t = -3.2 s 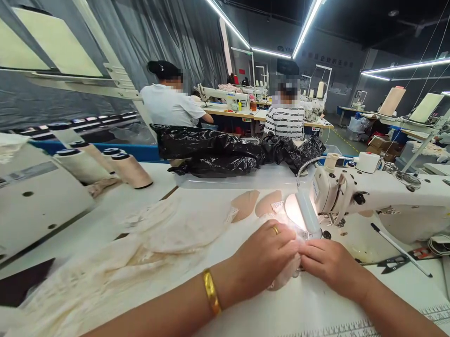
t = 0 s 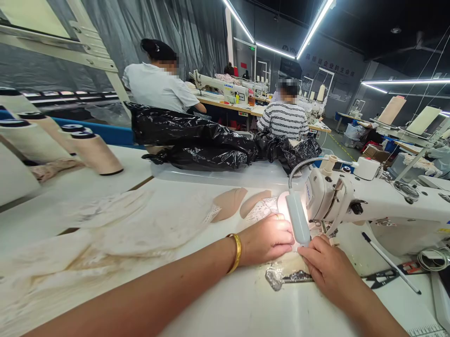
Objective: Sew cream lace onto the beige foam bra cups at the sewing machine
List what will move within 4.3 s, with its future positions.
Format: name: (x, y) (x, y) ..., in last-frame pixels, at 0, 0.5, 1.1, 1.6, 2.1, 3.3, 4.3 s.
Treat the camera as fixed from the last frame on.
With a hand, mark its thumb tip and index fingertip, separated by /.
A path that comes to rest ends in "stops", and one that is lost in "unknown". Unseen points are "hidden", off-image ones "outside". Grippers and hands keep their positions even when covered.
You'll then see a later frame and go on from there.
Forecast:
cream lace piece with beige foam cup: (269, 215) (268, 211) (257, 287) outside outside (282, 293) (286, 294)
left hand: (292, 246)/(286, 253) (286, 238)/(285, 242) outside/(210, 336) outside/(248, 333) outside/(254, 331) (257, 288)/(272, 310) (259, 286)/(276, 301)
right hand: (311, 258)/(299, 260) (310, 254)/(299, 253) (287, 282)/(294, 248) outside/(307, 288) outside/(300, 299) (314, 258)/(298, 269) (315, 254)/(300, 256)

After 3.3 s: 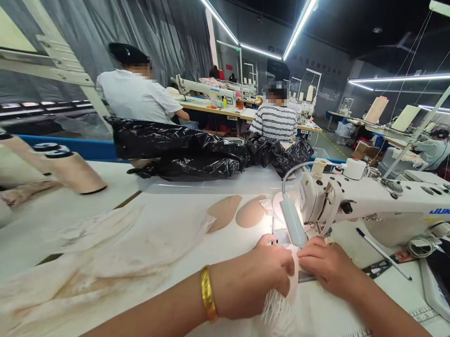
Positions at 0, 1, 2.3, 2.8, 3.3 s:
cream lace piece with beige foam cup: (283, 295) (287, 295) (287, 269) (294, 266) (299, 261)
left hand: (258, 293)/(274, 312) (260, 291)/(277, 303) unknown
right hand: (312, 257)/(297, 270) (313, 253)/(298, 257) (311, 269)/(301, 282) (318, 254)/(307, 256) (319, 244)/(309, 245)

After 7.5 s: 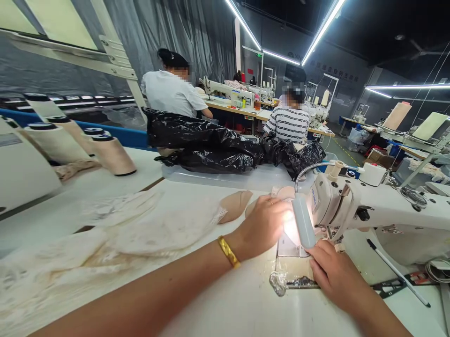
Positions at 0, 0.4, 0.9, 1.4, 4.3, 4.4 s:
cream lace piece with beige foam cup: (285, 208) (281, 212) (272, 235) (265, 237) outside hidden
black thread snips: (390, 286) (390, 286) (390, 286) (390, 286) (343, 312) outside
left hand: (277, 221)/(285, 225) (274, 183)/(275, 188) (281, 267)/(283, 279) (295, 260)/(303, 260) (126, 193)/(155, 181) (207, 289)/(229, 260)
right hand: (315, 261)/(306, 261) (314, 260)/(306, 259) (316, 259)/(305, 257) (315, 259)/(307, 262) (339, 317)/(334, 296) outside/(309, 315)

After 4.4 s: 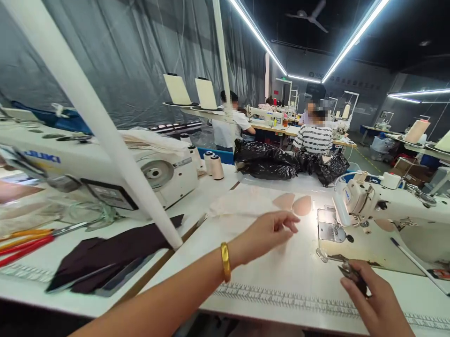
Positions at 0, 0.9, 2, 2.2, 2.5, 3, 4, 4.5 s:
cream lace piece: hidden (293, 241) (307, 281) (305, 277) (298, 267) (298, 270) (305, 288) (305, 241)
beige foam bra cup: (284, 200) (284, 200) (284, 200) (284, 200) (285, 201) (292, 203) (315, 257) (316, 243)
black thread snips: (353, 275) (381, 263) (386, 260) stops
right hand: (346, 279)/(344, 268) (377, 268)/(378, 261) (324, 252)/(326, 264) (325, 246)/(325, 259) (321, 237)/(321, 239) (330, 232)/(326, 235) (331, 260)/(324, 253) (327, 252)/(317, 255)

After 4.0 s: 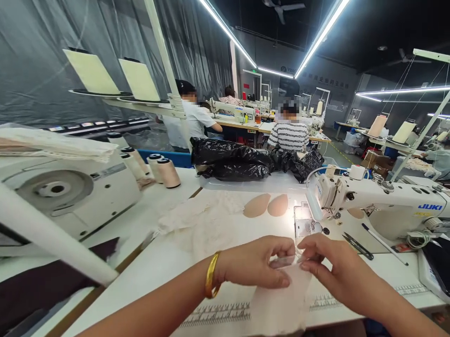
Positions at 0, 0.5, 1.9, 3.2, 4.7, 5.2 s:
cream lace piece: (281, 295) (283, 243) (288, 240) (287, 225) (291, 277) (289, 275)
beige foam bra cup: (285, 263) (292, 243) hidden hidden (281, 268) (285, 266)
right hand: (304, 261)/(297, 255) (304, 252)/(294, 256) (318, 243)/(309, 242) (322, 237)/(314, 239) unknown

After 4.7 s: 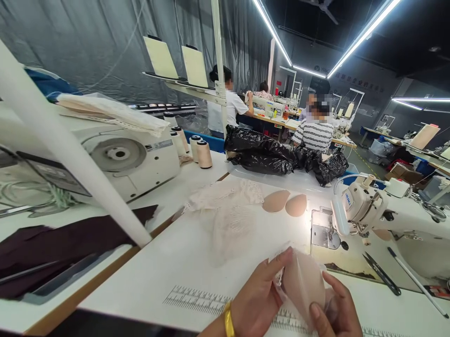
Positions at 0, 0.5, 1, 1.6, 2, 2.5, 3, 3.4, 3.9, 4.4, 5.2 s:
cream lace piece: (302, 286) (302, 283) (328, 288) (322, 279) (323, 280) (321, 275) (322, 262) (322, 256) (327, 256) (331, 253) (329, 251)
beige foam bra cup: (302, 281) (306, 281) (329, 282) (328, 259) (327, 258) (326, 254) (325, 244) hidden hidden hidden (329, 254)
left hand: (296, 248)/(300, 255) (305, 256)/(308, 256) (308, 309)/(309, 322) (299, 264)/(315, 280) (301, 262)/(318, 277) (305, 257)/(319, 270) unknown

